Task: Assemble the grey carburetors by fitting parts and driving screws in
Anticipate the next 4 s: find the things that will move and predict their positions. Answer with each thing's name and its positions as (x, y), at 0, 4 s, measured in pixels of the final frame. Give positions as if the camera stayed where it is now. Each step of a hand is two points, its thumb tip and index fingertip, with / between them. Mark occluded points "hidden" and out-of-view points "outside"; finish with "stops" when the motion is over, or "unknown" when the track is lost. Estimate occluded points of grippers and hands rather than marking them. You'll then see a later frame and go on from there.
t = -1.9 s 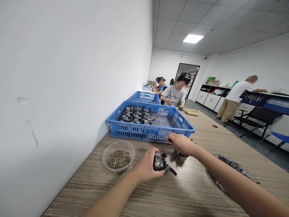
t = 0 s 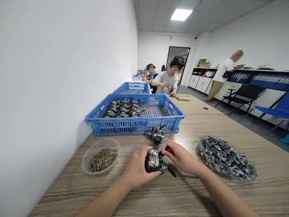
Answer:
grey carburetor with black hose: (155, 162) (161, 166)
left hand: (159, 174)/(153, 150) (180, 148)/(178, 143)
right hand: (163, 150)/(164, 153) (170, 143)/(167, 143)

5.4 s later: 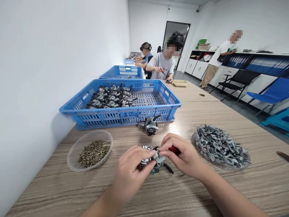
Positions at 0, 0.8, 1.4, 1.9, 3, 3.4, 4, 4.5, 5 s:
red-handled screwdriver: (175, 151) (174, 154) (175, 155) (174, 156) (179, 165) (178, 167) (178, 167) (177, 160) (176, 167)
left hand: (154, 158)/(156, 154) (151, 156)/(152, 156) (151, 158)/(150, 160) (153, 159)/(155, 155) (155, 159)/(154, 158) (156, 160)/(155, 160) (155, 159)/(155, 158) (155, 161)/(157, 161) (156, 161)/(157, 158)
right hand: (161, 150)/(162, 152) (158, 153)/(161, 156) (158, 156)/(162, 158) (157, 156)/(161, 159) (157, 158)/(158, 155) (158, 155)/(156, 153) (158, 152)/(159, 150) (157, 154)/(160, 154) (158, 151)/(158, 152)

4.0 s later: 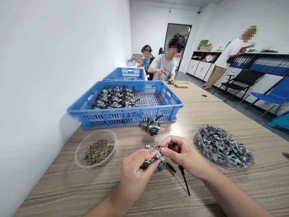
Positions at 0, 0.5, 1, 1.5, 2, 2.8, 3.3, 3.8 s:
red-handled screwdriver: (180, 165) (179, 158) (178, 164) (181, 169) (175, 177) (184, 156) stops
small grey metal part: (160, 156) (161, 158) (162, 157) (161, 155) (160, 153) (173, 135) (174, 134) (174, 133)
right hand: (161, 150)/(162, 149) (160, 152)/(162, 152) (161, 149)/(161, 150) (161, 153)/(157, 149) (162, 147)/(153, 144) (173, 129)/(168, 126) (177, 128)/(171, 128) (175, 128)/(172, 128)

